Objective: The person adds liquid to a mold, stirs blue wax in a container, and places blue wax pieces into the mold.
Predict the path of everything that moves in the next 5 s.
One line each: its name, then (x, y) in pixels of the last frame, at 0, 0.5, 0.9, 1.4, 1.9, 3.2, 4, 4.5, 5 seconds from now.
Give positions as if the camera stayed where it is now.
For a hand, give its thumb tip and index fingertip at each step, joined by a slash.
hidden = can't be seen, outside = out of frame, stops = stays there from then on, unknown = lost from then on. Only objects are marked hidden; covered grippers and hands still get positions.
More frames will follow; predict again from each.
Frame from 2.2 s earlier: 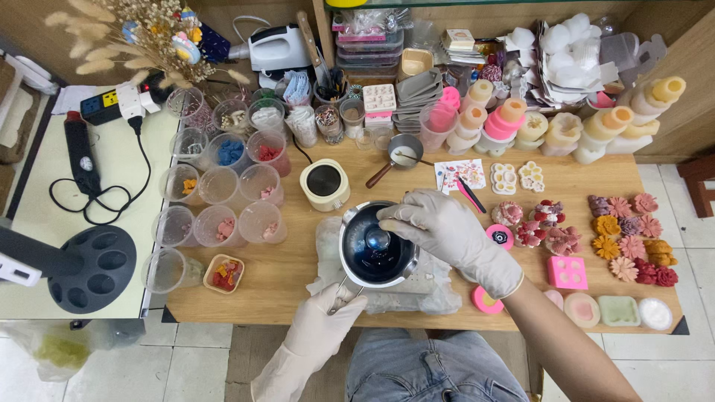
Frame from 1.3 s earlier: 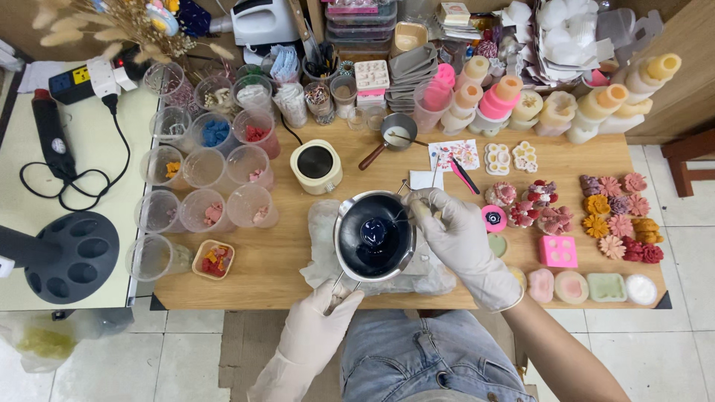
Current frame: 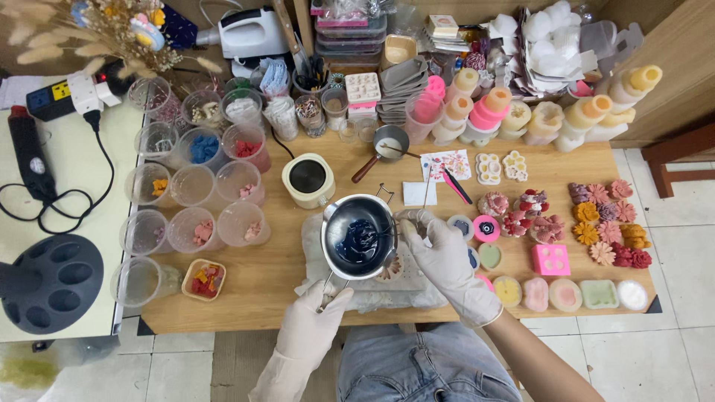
steel melting pot with wire handle: (359, 237) (354, 227) (350, 219) (362, 213) (371, 232) (369, 247) (365, 251) stops
small metal spoon with wire handle: (374, 234) (380, 220) (380, 220) (380, 220) (375, 232) (382, 249) stops
left hand: (348, 297)/(340, 297) (342, 286)/(336, 288) (343, 273)/(334, 280) (352, 271)/(341, 271) (361, 289)/(348, 293) (354, 305)/(342, 307) (352, 305)/(338, 307) stops
right hand: (405, 227)/(403, 217) (454, 211)/(448, 203) (467, 173)/(467, 169) (439, 205)/(422, 190) (388, 221)/(377, 208) (407, 242)/(402, 237) stops

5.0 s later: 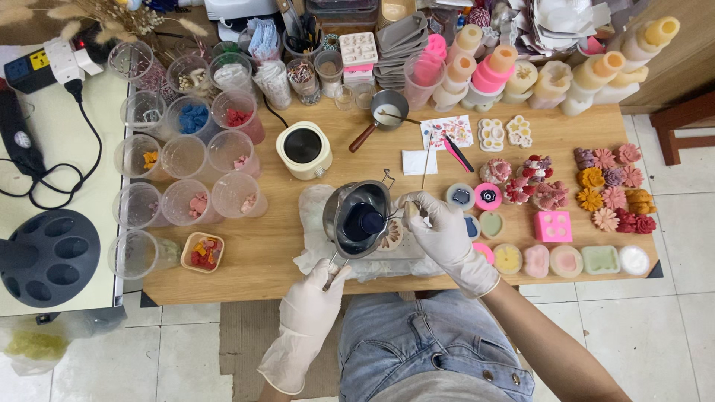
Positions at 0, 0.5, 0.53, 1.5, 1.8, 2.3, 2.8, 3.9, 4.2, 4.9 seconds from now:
steel melting pot with wire handle: (357, 219) (342, 213) (342, 213) (341, 211) (343, 212) (345, 214) (359, 221) (355, 218) (347, 213) (345, 211)
small metal spoon with wire handle: (379, 220) (387, 224) (387, 224) (391, 221) (389, 229) (386, 218) (371, 217) (379, 219) (389, 222) (395, 224)
left hand: (346, 271)/(334, 274) (333, 265)/(320, 266) (332, 265)/(318, 262) (331, 266)/(315, 256) (331, 265)/(318, 263) (335, 266)/(322, 271) (346, 274)/(332, 276) (343, 268)/(330, 274) (336, 266)/(325, 266) (334, 264)/(323, 266)
right hand: (407, 207)/(401, 206) (416, 211)/(410, 210) (416, 211)/(410, 211) (415, 232)/(407, 223) (409, 243)/(394, 236) (418, 209)/(412, 208) (393, 220)/(389, 211) (406, 208)/(402, 207) (415, 212)/(412, 211) (416, 226)/(413, 222)

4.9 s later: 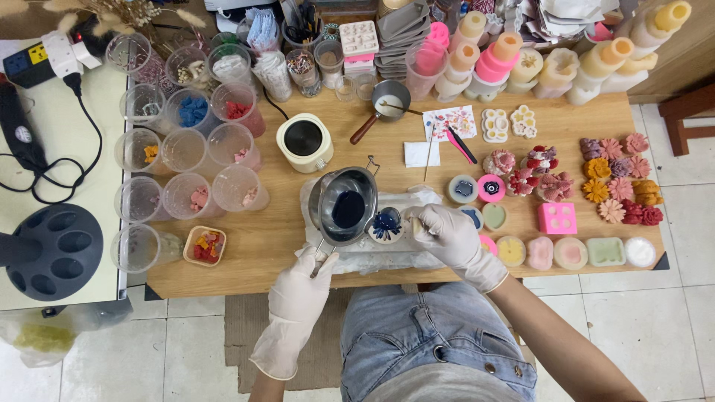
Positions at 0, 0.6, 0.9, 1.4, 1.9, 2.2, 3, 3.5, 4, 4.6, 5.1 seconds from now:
steel melting pot with wire handle: (344, 205) (343, 206) (352, 207) (365, 210) (363, 212) (356, 211) (342, 207) (342, 207) (361, 211) (366, 212) (359, 213)
small metal spoon with wire handle: (395, 218) (394, 219) (379, 207) (376, 209) (376, 212) (385, 214) (392, 215) (393, 217) (373, 212) (374, 215) (379, 216)
left hand: (333, 258)/(323, 261) (333, 259)/(320, 260) (339, 261)/(327, 260) (350, 266)/(337, 268) (348, 265)/(337, 266) (343, 262)/(330, 264) (331, 258)/(319, 264) (330, 259)/(316, 259) (346, 265)/(332, 269) stops
right hand: (417, 220)/(414, 215) (411, 234)/(407, 227) (409, 202)/(406, 200) (397, 209)/(397, 205) (405, 203)/(403, 201) (413, 203)/(411, 202) (413, 226)/(408, 218) (414, 231)/(403, 225) (395, 215)/(393, 209) (400, 208)/(398, 203) (406, 206)/(403, 203)

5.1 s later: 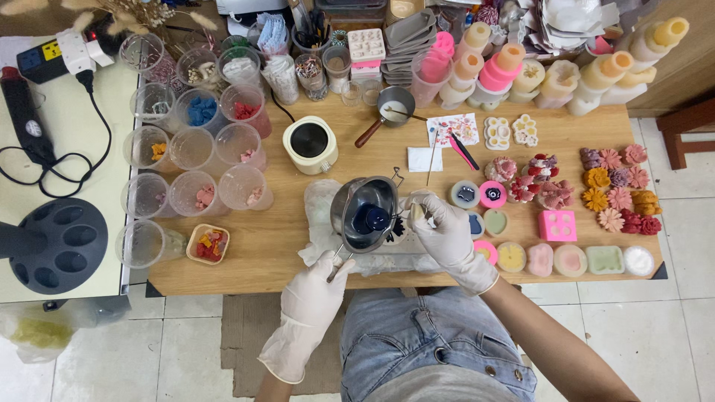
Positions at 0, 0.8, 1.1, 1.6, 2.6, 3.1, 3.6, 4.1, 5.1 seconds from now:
steel melting pot with wire handle: (364, 214) (346, 209) (345, 209) (344, 209) (371, 212) (368, 214) (351, 211) (346, 210) (365, 214)
small metal spoon with wire handle: (384, 218) (399, 222) (398, 218) (393, 225) (381, 212) (383, 216) (395, 218) (400, 218) (385, 212)
left hand: (350, 265)/(336, 268) (333, 261)/(318, 244) (332, 261)/(318, 249) (332, 259)/(319, 258) (353, 267)/(340, 269) (351, 264)/(338, 266) (338, 260)/(328, 263) (334, 260)/(321, 257) (349, 265)/(335, 268)
right hand: (412, 208)/(408, 205) (424, 215)/(421, 213) (418, 220)/(416, 213) (412, 246)/(399, 237) (405, 208)/(403, 204) (412, 204)/(409, 202) (423, 209)/(419, 208) (423, 220)/(419, 214) (415, 207)/(414, 204)

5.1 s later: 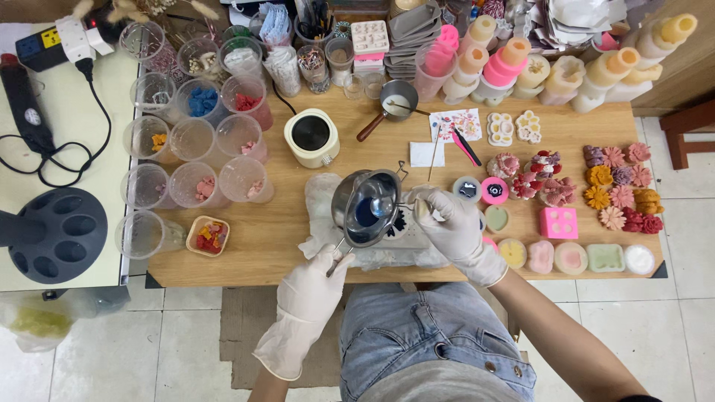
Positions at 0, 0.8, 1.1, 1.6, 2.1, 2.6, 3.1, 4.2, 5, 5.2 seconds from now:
steel melting pot with wire handle: (366, 208) (379, 207) (378, 207) (367, 206) (348, 203) (347, 204) (349, 204) (379, 210) stops
small metal spoon with wire handle: (387, 207) (389, 200) (384, 211) (383, 209) (397, 213) (400, 212) (397, 218) (390, 195) (388, 207) (391, 202)
left hand: (350, 259)/(335, 262) (359, 263)/(344, 262) (358, 264)/(344, 259) (350, 258)/(336, 259) (336, 252)/(321, 256) (335, 252)/(319, 249) (337, 253)/(321, 257) (361, 262)/(345, 267) stops
right hand: (417, 201)/(416, 198) (414, 212)/(410, 206) (410, 210)/(410, 204) (416, 200)/(411, 201) (428, 203)/(422, 204) (419, 221)/(416, 214) (417, 237)/(401, 230) (413, 209)/(411, 197) (417, 196)/(410, 193) (416, 200)/(412, 194)

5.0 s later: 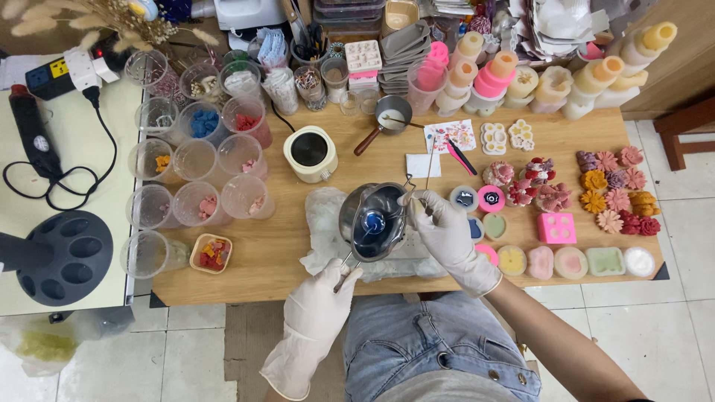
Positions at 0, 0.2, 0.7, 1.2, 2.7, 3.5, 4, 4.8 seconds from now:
steel melting pot with wire handle: (373, 221) (374, 221) (370, 220) (348, 209) (358, 200) (371, 215) stops
black tweezers: (464, 157) (464, 157) (464, 157) (461, 144) (379, 210) (374, 218) (407, 180) (403, 198)
left hand: (357, 273)/(341, 275) (357, 274)/(341, 276) (355, 273)/(342, 275) (335, 262)/(324, 261) (343, 253)/(327, 257) (355, 267)/(339, 269) stops
right hand: (410, 206)/(404, 203) (410, 210)/(405, 204) (409, 214)/(404, 203) (466, 165)/(466, 157) (408, 222)/(385, 202) (395, 228)/(383, 219) (430, 202)/(412, 191) (420, 206)/(413, 193)

